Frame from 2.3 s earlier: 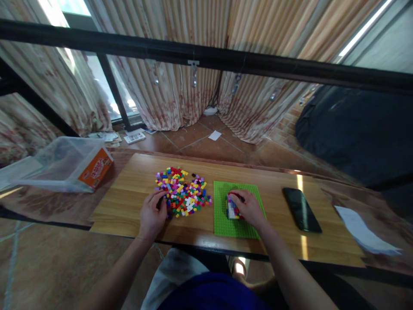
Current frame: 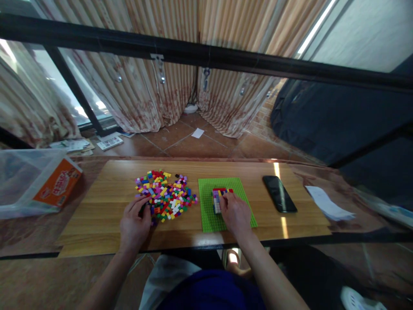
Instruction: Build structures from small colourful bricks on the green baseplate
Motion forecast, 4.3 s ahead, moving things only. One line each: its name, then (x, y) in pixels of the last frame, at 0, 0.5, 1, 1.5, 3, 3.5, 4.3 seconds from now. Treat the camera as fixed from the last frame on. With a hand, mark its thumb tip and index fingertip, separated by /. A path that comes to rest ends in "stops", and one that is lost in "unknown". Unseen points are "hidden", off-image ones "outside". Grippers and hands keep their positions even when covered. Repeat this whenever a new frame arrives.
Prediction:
small red brick: hidden hidden hidden hidden (191, 200) (223, 193) (222, 192)
right hand: (222, 197)/(223, 201) (226, 192)/(225, 197) (221, 192)/(220, 197) (222, 192)/(221, 197) (195, 197)/(190, 197) (225, 191)/(223, 194) (225, 190)/(224, 190)

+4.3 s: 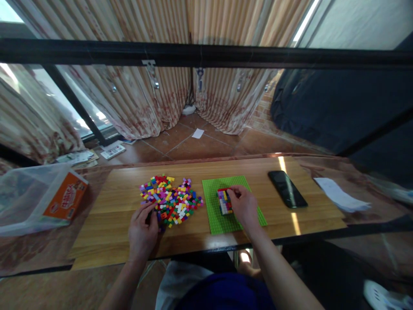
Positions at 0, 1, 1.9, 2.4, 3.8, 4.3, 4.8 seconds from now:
left hand: (155, 212)/(157, 206) (154, 213)/(158, 207) (154, 214)/(158, 206) (155, 216)/(156, 207) (169, 216)/(167, 213) stops
right hand: (230, 190)/(230, 190) (216, 189)/(213, 190) (176, 196)/(173, 193) (176, 205)/(170, 203) (232, 193)/(232, 192) stops

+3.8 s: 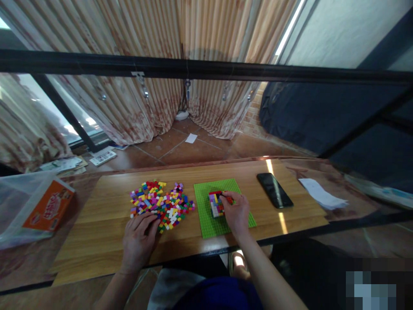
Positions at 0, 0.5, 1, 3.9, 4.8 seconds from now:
long red brick: (227, 197) (223, 196) (221, 196) (215, 193) hidden
right hand: (222, 196)/(222, 196) (222, 198)/(219, 197) (222, 197)/(221, 198) (217, 193)/(217, 192) (192, 211)/(186, 210)

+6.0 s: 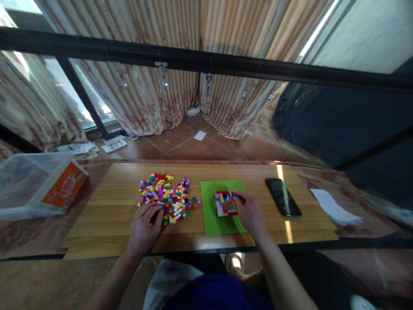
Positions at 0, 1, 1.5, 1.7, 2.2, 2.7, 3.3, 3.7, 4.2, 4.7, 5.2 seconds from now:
small dark brick: hidden hidden hidden hidden hidden hidden hidden (187, 203) (206, 204) (237, 202) (234, 203)
right hand: (235, 196)/(230, 193) (232, 191)/(232, 189) (228, 192)/(228, 191) (227, 192)/(227, 192) (233, 197)/(229, 195) (192, 204)/(188, 203) (185, 205)/(185, 201) (187, 206)/(186, 204) (207, 206)/(203, 201) (238, 205)/(235, 201) (234, 205)/(234, 204)

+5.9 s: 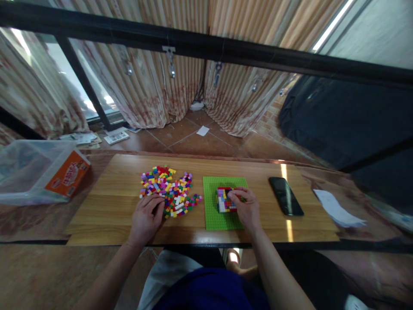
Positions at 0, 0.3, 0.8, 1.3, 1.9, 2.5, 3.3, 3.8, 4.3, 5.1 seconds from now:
small dark brick: (228, 195) (228, 195) (228, 194) (240, 192) (241, 195) (229, 192) stops
left hand: (164, 204)/(166, 202) (164, 204)/(166, 202) (164, 204)/(166, 202) (164, 204)/(165, 202) (163, 203)/(164, 201) (163, 203)/(165, 201) (163, 203)/(165, 202) (163, 204)/(164, 202) (163, 204)/(164, 202) (171, 222)/(154, 194)
right hand: (230, 193)/(230, 194) (230, 194)/(229, 194) (229, 193)/(229, 193) (241, 190)/(238, 192) (243, 197)/(237, 195) (231, 194)/(227, 194) (228, 195)/(228, 194) (234, 190)/(234, 192) (202, 231)/(199, 236) (202, 203)/(196, 198)

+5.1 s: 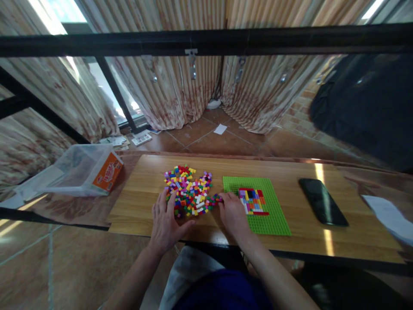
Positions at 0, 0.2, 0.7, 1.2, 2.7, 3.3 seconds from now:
white brick: hidden hidden (201, 206) (201, 207) (258, 189) (255, 190)
left hand: (192, 220)/(176, 192) (194, 219)/(175, 191) (202, 212)/(181, 187) (201, 211)/(182, 187) (197, 206)/(182, 185) (197, 206)/(182, 185)
right hand: (222, 202)/(216, 197) (218, 198)/(213, 195) (205, 204)/(199, 205) (202, 208)/(202, 210) (264, 192)/(258, 190) (259, 191)/(253, 192)

